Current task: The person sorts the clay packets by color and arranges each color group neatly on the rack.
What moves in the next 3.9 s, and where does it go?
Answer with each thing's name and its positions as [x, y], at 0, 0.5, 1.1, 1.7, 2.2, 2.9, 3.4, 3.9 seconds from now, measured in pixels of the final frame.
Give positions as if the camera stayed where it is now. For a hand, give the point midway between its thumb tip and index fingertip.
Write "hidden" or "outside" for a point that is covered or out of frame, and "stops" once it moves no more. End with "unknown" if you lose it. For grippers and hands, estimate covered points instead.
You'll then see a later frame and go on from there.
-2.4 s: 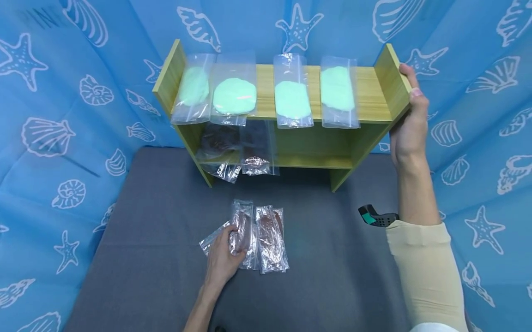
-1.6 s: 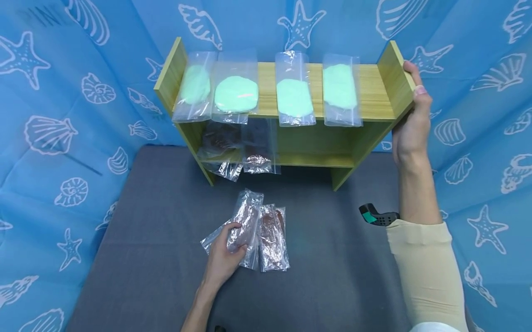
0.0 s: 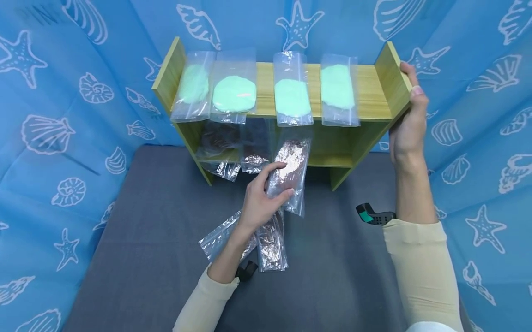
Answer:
brown clay packet: [289, 173] [293, 158] [290, 151] [288, 147] stops
left hand: [295, 178] [293, 154] [292, 151] [289, 148] [288, 149] [288, 163] [290, 159] [277, 174]

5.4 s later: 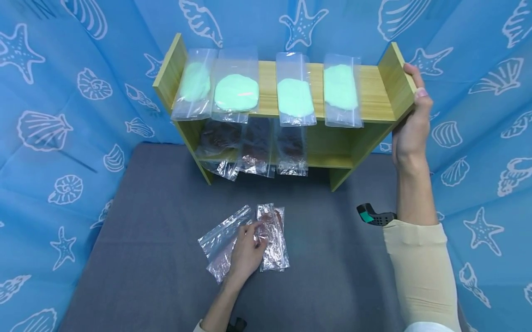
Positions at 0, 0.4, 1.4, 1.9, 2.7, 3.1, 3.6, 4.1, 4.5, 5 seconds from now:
brown clay packet: [273, 237] [275, 238] [288, 237] [294, 232] [311, 218] [322, 195] [327, 174] [332, 161] [336, 158] [338, 156]
left hand: [270, 231] [278, 234] [291, 237] [296, 233] [310, 227] [320, 212] [326, 189] [336, 169] [343, 164] [350, 162]

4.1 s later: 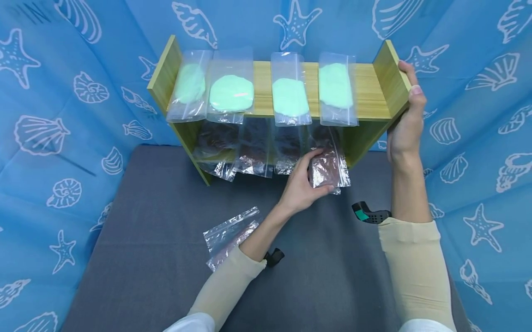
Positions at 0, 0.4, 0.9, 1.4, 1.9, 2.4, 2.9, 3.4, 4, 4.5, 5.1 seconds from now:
brown clay packet: [328, 160] [333, 157] [335, 155] [334, 151] stops
left hand: [333, 168] [340, 163] [347, 161] [346, 157] [344, 161] [341, 161] [342, 176] [330, 208] [281, 224] [248, 234] [235, 248]

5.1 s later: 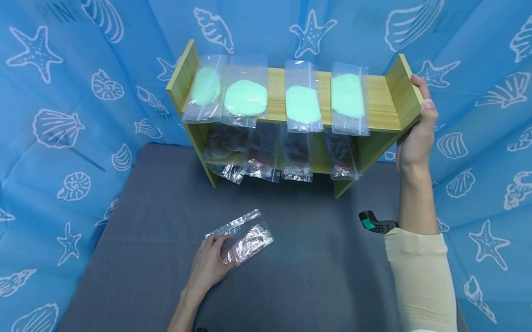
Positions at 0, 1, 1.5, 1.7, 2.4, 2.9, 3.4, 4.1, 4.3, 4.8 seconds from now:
brown clay packet: [241, 243] [251, 241] [261, 227] [268, 229] [290, 217] [300, 184] [307, 163] [316, 155] [317, 155] [312, 154]
left hand: [238, 250] [247, 246] [260, 236] [266, 239] [284, 240] [298, 199] [311, 168] [326, 157] [326, 157] [318, 151]

